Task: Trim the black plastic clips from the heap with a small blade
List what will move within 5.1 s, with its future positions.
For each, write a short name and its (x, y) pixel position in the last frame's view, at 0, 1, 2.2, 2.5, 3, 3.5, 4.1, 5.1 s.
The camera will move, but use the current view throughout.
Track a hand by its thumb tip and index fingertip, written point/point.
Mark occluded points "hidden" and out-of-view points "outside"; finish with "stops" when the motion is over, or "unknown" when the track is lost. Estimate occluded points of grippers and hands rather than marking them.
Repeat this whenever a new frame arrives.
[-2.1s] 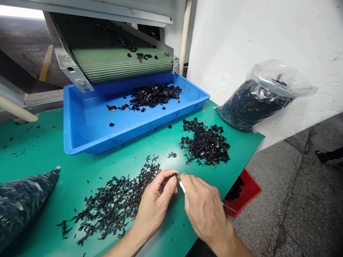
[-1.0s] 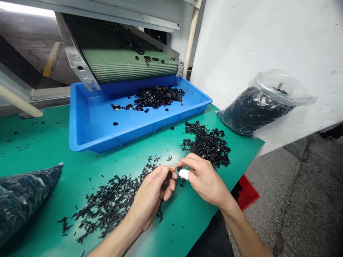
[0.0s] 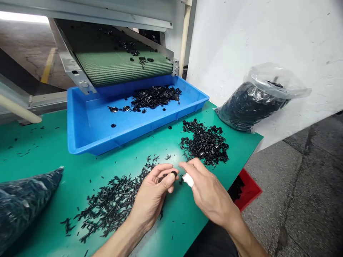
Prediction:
small trimming knife with pale handle: (193, 178) (190, 178) (197, 182) (208, 187) (202, 192) (206, 147) (202, 147) (206, 186)
round black plastic clip: hidden hidden (174, 170) (176, 172) (173, 174) (164, 168) hidden hidden
left hand: (175, 174)/(172, 167) (170, 170)/(170, 168) (172, 168)/(175, 169) (173, 171)/(176, 168) (176, 175)/(175, 174) (167, 166)/(169, 165) (168, 164)/(170, 163) (174, 171)/(176, 171)
right hand: (194, 182)/(175, 166) (193, 178)/(184, 184) (196, 180)/(181, 171) (190, 182)/(180, 178) (186, 180)/(180, 187) (192, 140)/(187, 141) (187, 145)/(183, 149) (188, 179)/(177, 180)

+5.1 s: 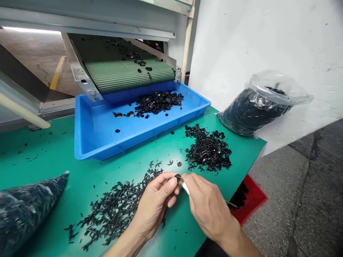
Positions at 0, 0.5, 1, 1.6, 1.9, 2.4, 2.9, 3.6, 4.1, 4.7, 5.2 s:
small trimming knife with pale handle: (209, 193) (210, 202) (214, 202) (210, 204) (200, 193) (213, 204) (212, 206) (199, 191) (213, 203) outside outside
round black plastic clip: (178, 177) (181, 183) (178, 179) (181, 184) (184, 184) (182, 184) (181, 184) (179, 185) hidden hidden hidden
handful of black plastic clips: hidden hidden hidden hidden hidden hidden hidden hidden (176, 185) outside hidden
left hand: (177, 177)/(179, 177) (183, 185)/(183, 182) (179, 178)/(180, 178) (179, 178)/(182, 184) (184, 184)/(185, 181) (183, 186)/(182, 179) (183, 185)/(182, 183) (182, 187)/(181, 184) (184, 179)/(181, 176) outside unknown
right hand: (191, 186)/(180, 186) (195, 193)/(183, 189) (202, 197)/(188, 194) (197, 197)/(184, 192) (196, 187)/(181, 181) (198, 197)/(186, 189) (195, 196)/(184, 187) (192, 187)/(188, 197) (210, 175)/(201, 169) (216, 239)/(198, 226) unknown

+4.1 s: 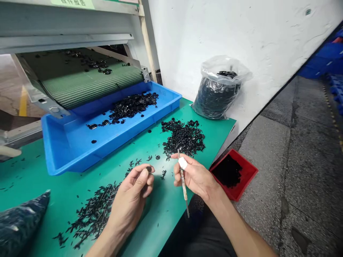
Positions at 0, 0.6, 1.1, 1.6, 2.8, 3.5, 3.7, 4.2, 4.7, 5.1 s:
small trimming knife with pale handle: (183, 183) (198, 226) (193, 224) (188, 223) (195, 183) (194, 176) (193, 180) (185, 183) (190, 186) (187, 188)
handful of black plastic clips: (146, 175) outside outside hidden hidden hidden hidden hidden hidden hidden
round black plastic clip: hidden hidden hidden hidden (158, 157) (158, 157) (162, 172) (165, 178) (169, 181) (165, 180)
left hand: (151, 169)/(152, 167) outside/(63, 248) outside outside (154, 142)/(158, 141) (156, 140)/(157, 139) (165, 172)/(164, 168) (164, 178)/(165, 175) (167, 182)/(168, 176) (165, 179)/(166, 177)
right hand: (178, 160)/(173, 158) (188, 209)/(179, 205) unknown

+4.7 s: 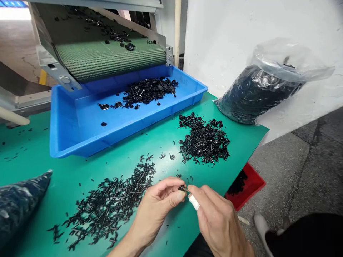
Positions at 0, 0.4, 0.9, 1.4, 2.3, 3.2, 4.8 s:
small trimming knife with pale handle: (215, 206) (208, 206) (199, 167) (196, 191) (190, 190) (216, 179) (223, 163)
round black plastic clip: (172, 156) (172, 156) (172, 156) (171, 175) (174, 180) hidden hidden
left hand: (185, 193)/(184, 185) (182, 189)/(182, 185) (163, 173)/(167, 174) (169, 175)/(172, 170) (173, 180)/(175, 177) (153, 168)/(156, 165) unknown
right hand: (201, 197)/(187, 188) (197, 195)/(186, 202) (180, 161)/(175, 161) (186, 185)/(171, 171) (187, 190)/(181, 199) (205, 169)/(193, 157) (208, 160)/(203, 160)

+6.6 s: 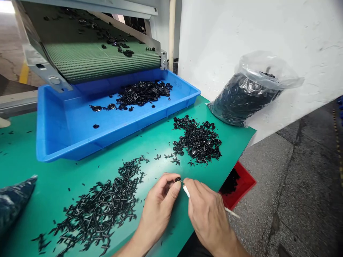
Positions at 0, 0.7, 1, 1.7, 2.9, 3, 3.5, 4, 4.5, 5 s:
small trimming knife with pale handle: (209, 198) (205, 163) (201, 173) (208, 192) (209, 195) (209, 195) (210, 200) (201, 180) (199, 154) (190, 173)
round black plastic clip: (177, 179) (168, 180) hidden hidden hidden hidden hidden hidden hidden hidden
round black plastic clip: hidden hidden (176, 168) (175, 176) (176, 177) (177, 177) (180, 179) (171, 174) hidden hidden
round black plastic clip: hidden hidden hidden hidden hidden hidden hidden hidden (177, 147) (173, 171)
left hand: (180, 182)/(181, 180) (168, 176)/(175, 177) (168, 170)/(176, 177) (175, 175)/(176, 173) (174, 175)/(176, 172) (174, 176)/(176, 171) (181, 183)/(180, 177) (175, 175)/(175, 169) (163, 167)/(167, 174) (172, 170)/(176, 169)
right hand: (192, 188)/(183, 190) (189, 155)/(183, 154) (185, 168)/(175, 164) (193, 187)/(180, 180) (198, 190)/(182, 178) (197, 190)/(182, 180) (194, 190)/(183, 181) (199, 176)/(192, 183) (186, 149)/(178, 149) (184, 172)/(167, 172)

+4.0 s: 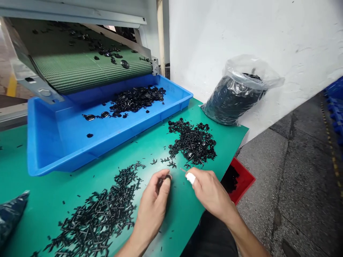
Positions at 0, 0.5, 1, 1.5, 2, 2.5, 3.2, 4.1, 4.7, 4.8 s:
small trimming knife with pale handle: (197, 181) (195, 155) (185, 175) (204, 186) (206, 185) (192, 180) (191, 148) (196, 187) (194, 185) (193, 185)
round black plastic clip: hidden (172, 150) (169, 175) (169, 175) (173, 178) (166, 177) hidden hidden hidden hidden
round black plastic clip: hidden hidden hidden hidden hidden hidden (170, 148) (165, 173) stops
left hand: (172, 178)/(172, 172) (159, 171)/(163, 178) (167, 174)/(172, 172) (172, 178)/(172, 175) (177, 181)/(178, 175) (169, 176)/(173, 174) (161, 172)/(167, 171) (164, 173)/(168, 168) stops
right hand: (196, 177)/(189, 185) (181, 151)/(174, 152) (180, 174)/(163, 176) (192, 183)/(178, 175) (190, 183)/(179, 181) (190, 179)/(185, 187) (177, 149)/(173, 153) (185, 182)/(172, 180) (184, 184)/(168, 179) (185, 184)/(168, 178)

